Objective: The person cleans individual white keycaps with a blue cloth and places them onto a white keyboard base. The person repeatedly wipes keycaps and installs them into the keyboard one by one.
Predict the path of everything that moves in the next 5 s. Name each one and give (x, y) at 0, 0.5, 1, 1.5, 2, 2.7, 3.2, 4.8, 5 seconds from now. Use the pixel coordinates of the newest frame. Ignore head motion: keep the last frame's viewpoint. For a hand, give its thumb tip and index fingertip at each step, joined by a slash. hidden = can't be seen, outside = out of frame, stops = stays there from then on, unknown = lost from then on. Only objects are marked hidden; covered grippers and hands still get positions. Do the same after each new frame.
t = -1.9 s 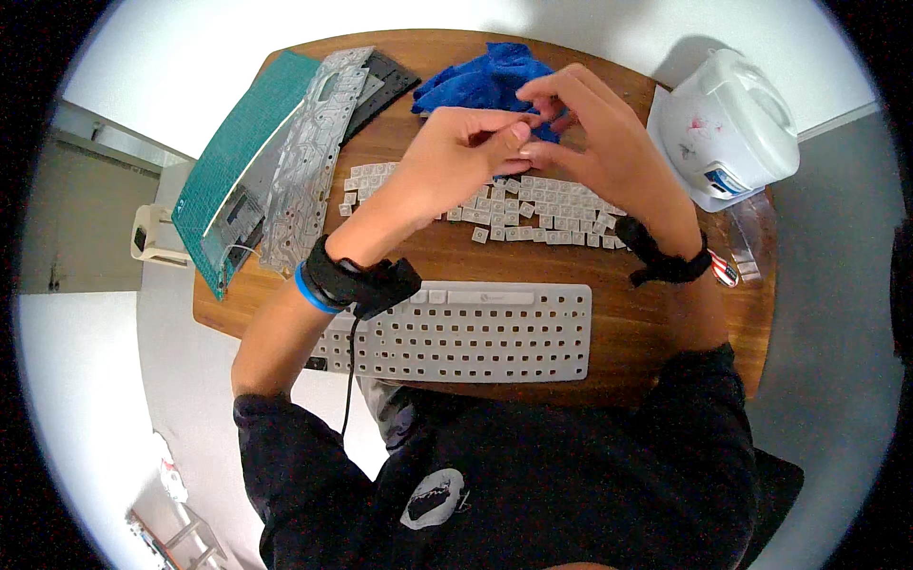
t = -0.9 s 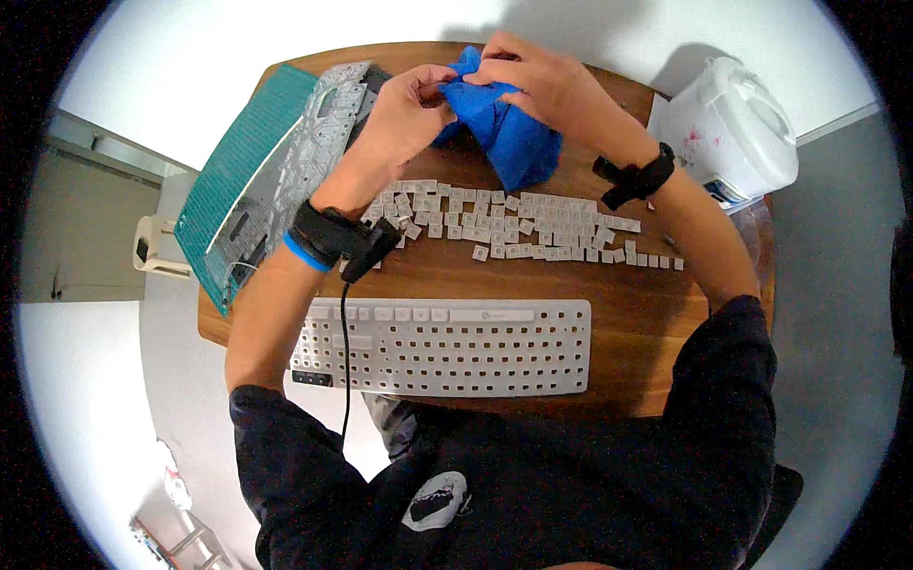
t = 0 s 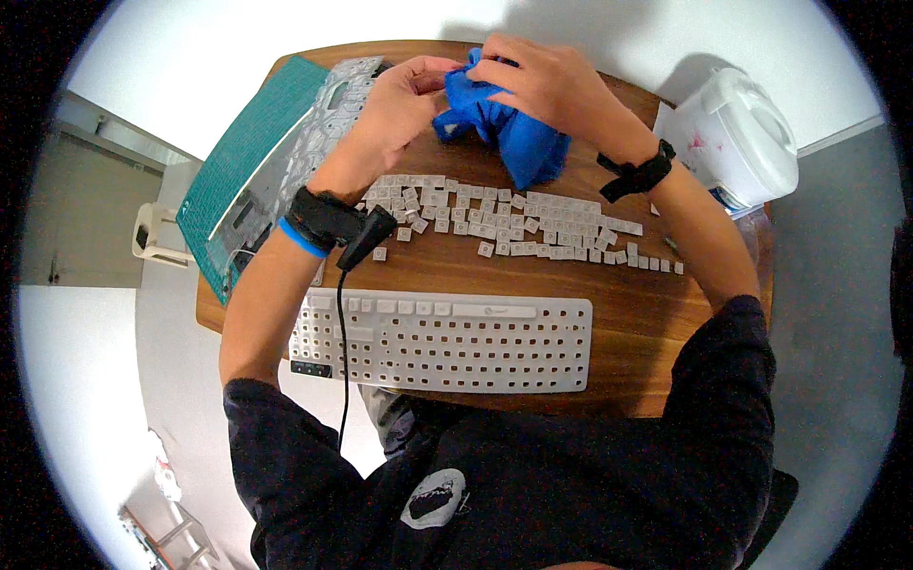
blue cloth: (506, 123) (509, 123) (508, 123) (509, 124) (507, 130) (511, 137) (516, 156) (527, 178) (527, 178)
white keycap: (461, 82) (459, 87) (456, 77) (452, 76) (461, 89) (458, 110) (478, 142) (557, 301) (553, 309)
left hand: (458, 92)/(461, 72) (457, 90)/(458, 77) (463, 95)/(464, 76) (456, 85)/(460, 73) (464, 103)/(466, 96) (465, 121)/(457, 120) (469, 152)/(471, 138) (507, 316)/(516, 293) (502, 325)/(516, 303)
right hand: (486, 96)/(480, 77) (495, 85)/(484, 71) (500, 90)/(476, 69) (491, 95)/(471, 67) (490, 107)/(479, 81) (485, 112)/(472, 97) (493, 157)/(474, 115) (568, 306)/(560, 289) (564, 317)/(559, 300)

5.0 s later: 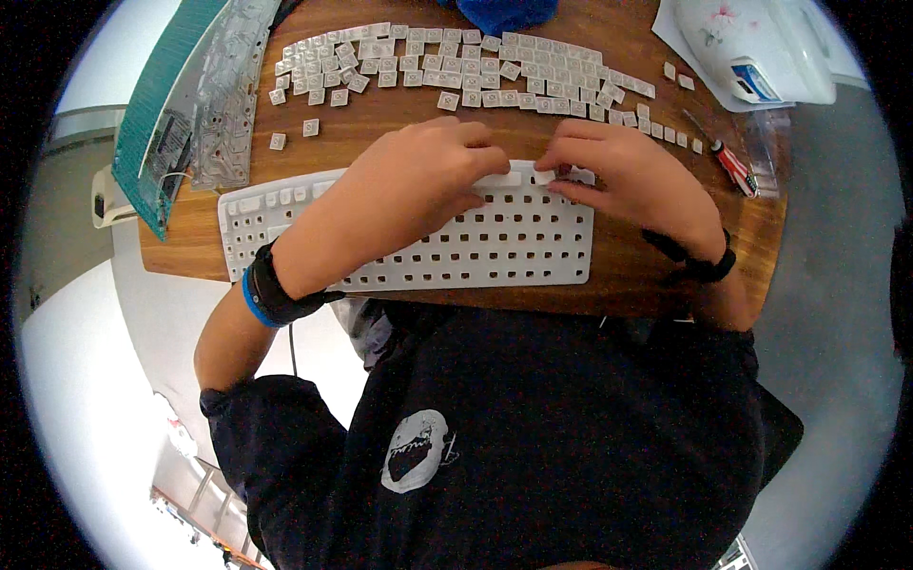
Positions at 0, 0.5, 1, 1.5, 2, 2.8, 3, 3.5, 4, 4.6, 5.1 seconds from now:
blue cloth: (502, 11) (502, 11) (502, 11) (502, 11) (502, 11) (502, 11) (502, 11) outside outside stops
white keycap: (669, 71) (669, 71) (669, 71) (669, 71) (669, 71) (650, 40) (623, 50) (652, 34) outside outside outside
left hand: (477, 198)/(495, 169) (474, 202)/(491, 172) (502, 196)/(504, 171) (495, 184)/(501, 170) (503, 191)/(519, 172) (550, 109)/(580, 64) (613, 52)/(616, 34) outside outside outside outside
right hand: (558, 188)/(551, 166) (544, 193)/(549, 172) (547, 198)/(544, 174) (541, 195)/(540, 178) (580, 137)/(578, 122) (650, 50)/(651, 35) (621, 61)/(620, 41) (634, 49)/(629, 21) outside outside outside

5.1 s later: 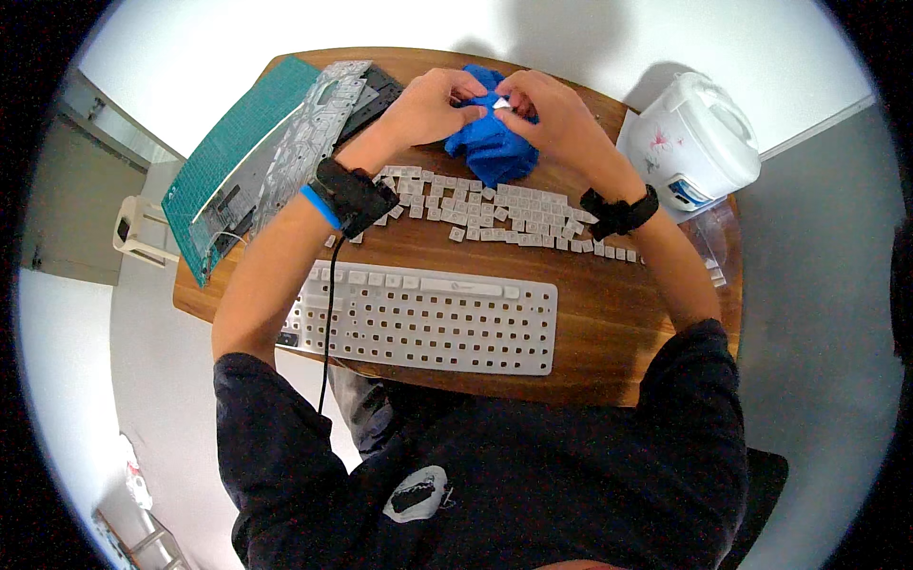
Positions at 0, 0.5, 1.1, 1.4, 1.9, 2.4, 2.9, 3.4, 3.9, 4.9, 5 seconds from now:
blue cloth: (491, 137) (493, 135) (493, 138) (496, 144) (496, 153) (498, 153) (494, 145) (479, 161) stops
white keycap: (501, 104) (506, 101) (503, 112) (509, 113) (507, 123) (506, 136) (529, 127) (556, 210) (531, 288) stops
left hand: (480, 113)/(482, 97) (484, 118)/(484, 100) (480, 125)/(480, 109) (473, 125)/(474, 109) (478, 131)/(479, 118) (483, 132)/(484, 118) (477, 134)/(477, 118) (487, 239)/(489, 226) (482, 302)/(497, 284) (491, 304)/(490, 287) (493, 304)/(491, 286)
right hand: (499, 117)/(508, 104) (504, 112)/(515, 99) (502, 124)/(505, 107) (508, 123)/(499, 107) (507, 128)/(512, 117) (500, 147)/(515, 128) (533, 139)/(533, 123) (559, 227)/(546, 202) (536, 298)/(531, 278) (539, 302)/(535, 292) (540, 302)/(535, 293)

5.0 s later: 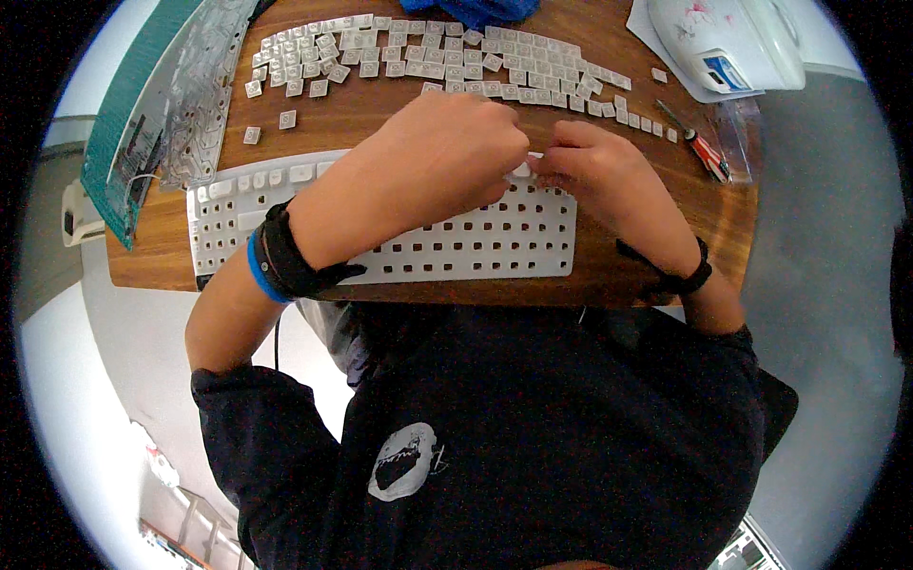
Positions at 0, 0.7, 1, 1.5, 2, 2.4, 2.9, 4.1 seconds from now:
blue cloth: (471, 10) (471, 10) (471, 10) outside outside outside outside outside
white keycap: (659, 76) (656, 75) (656, 75) outside outside outside outside outside
left hand: (490, 183)/(485, 159) (502, 173)/(501, 161) (512, 141)/(510, 125) outside outside outside stops
right hand: (550, 179)/(544, 167) (638, 89)/(637, 69) (652, 82)/(647, 68) outside outside outside outside outside

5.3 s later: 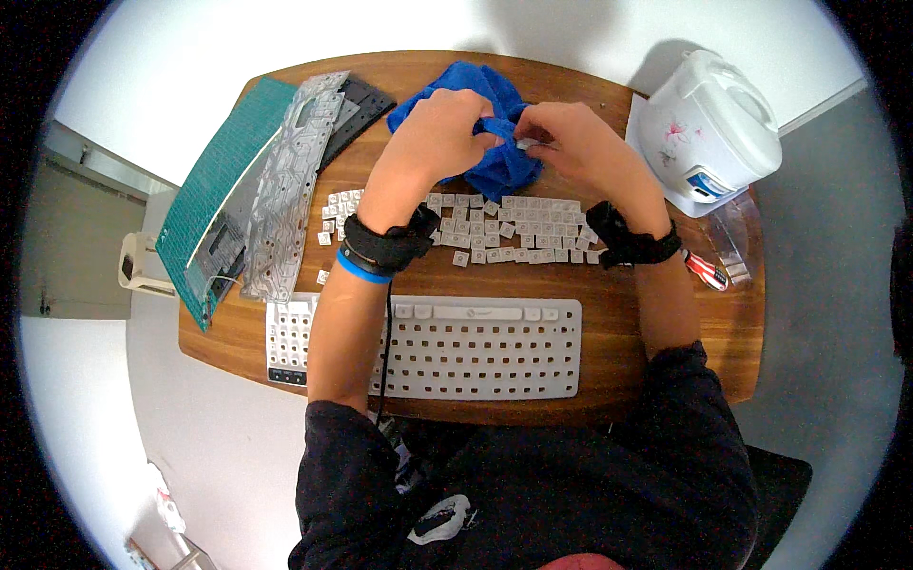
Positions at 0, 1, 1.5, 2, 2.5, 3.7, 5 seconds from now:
blue cloth: (488, 135) (463, 202) stops
white keycap: (524, 144) (575, 244) (571, 309) (569, 307) (569, 301) (579, 308) (576, 310)
left hand: (495, 142)/(487, 116) (476, 346)/(501, 306) (479, 343)/(503, 306) (481, 337)/(490, 321) (479, 337)/(512, 297) (488, 329)/(493, 327) (481, 336)/(510, 302)
right hand: (526, 150)/(521, 132) (584, 251)/(565, 236) (577, 319)/(577, 302) (577, 313)/(576, 301) (575, 305)/(575, 291) (583, 316)/(583, 299) (584, 315)/(582, 300)

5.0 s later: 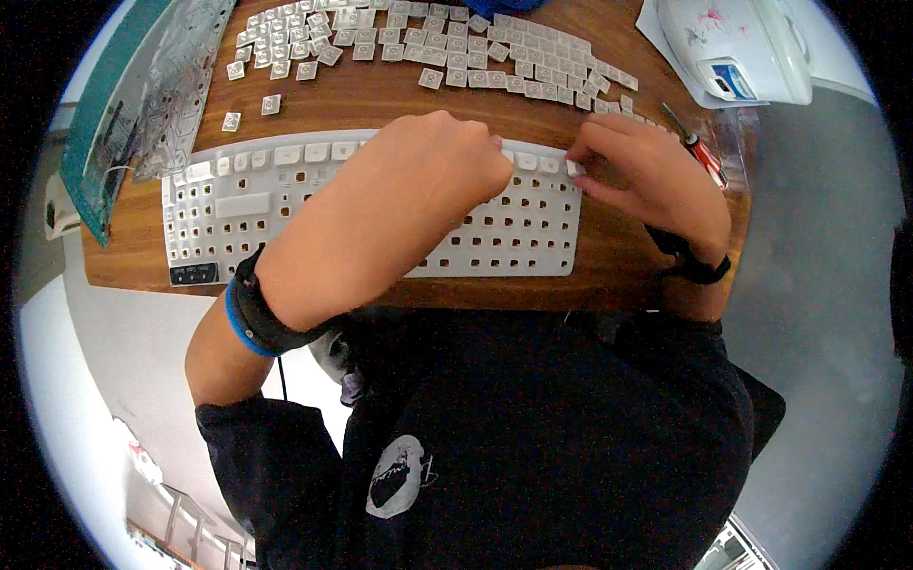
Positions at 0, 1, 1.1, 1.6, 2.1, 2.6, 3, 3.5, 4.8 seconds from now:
white keycap: (575, 168) (578, 170) (576, 167) (577, 170) (581, 172) (584, 162) (574, 167) (569, 167) (550, 163)
left hand: (452, 187)/(496, 143) (451, 196)/(491, 144) (451, 198)/(490, 145) (438, 204)/(484, 142) (446, 179)/(476, 139) (443, 200)/(494, 137) (445, 197)/(491, 135) (446, 187)/(478, 140) (259, 25)/(274, 18)
right hand: (584, 176)/(586, 157) (584, 182)/(584, 158) (585, 181)/(585, 157) (585, 184)/(576, 158) (588, 183)/(581, 157) (588, 177)/(588, 152) (584, 180)/(585, 158) (582, 179)/(581, 165) (441, 21)/(423, 16)

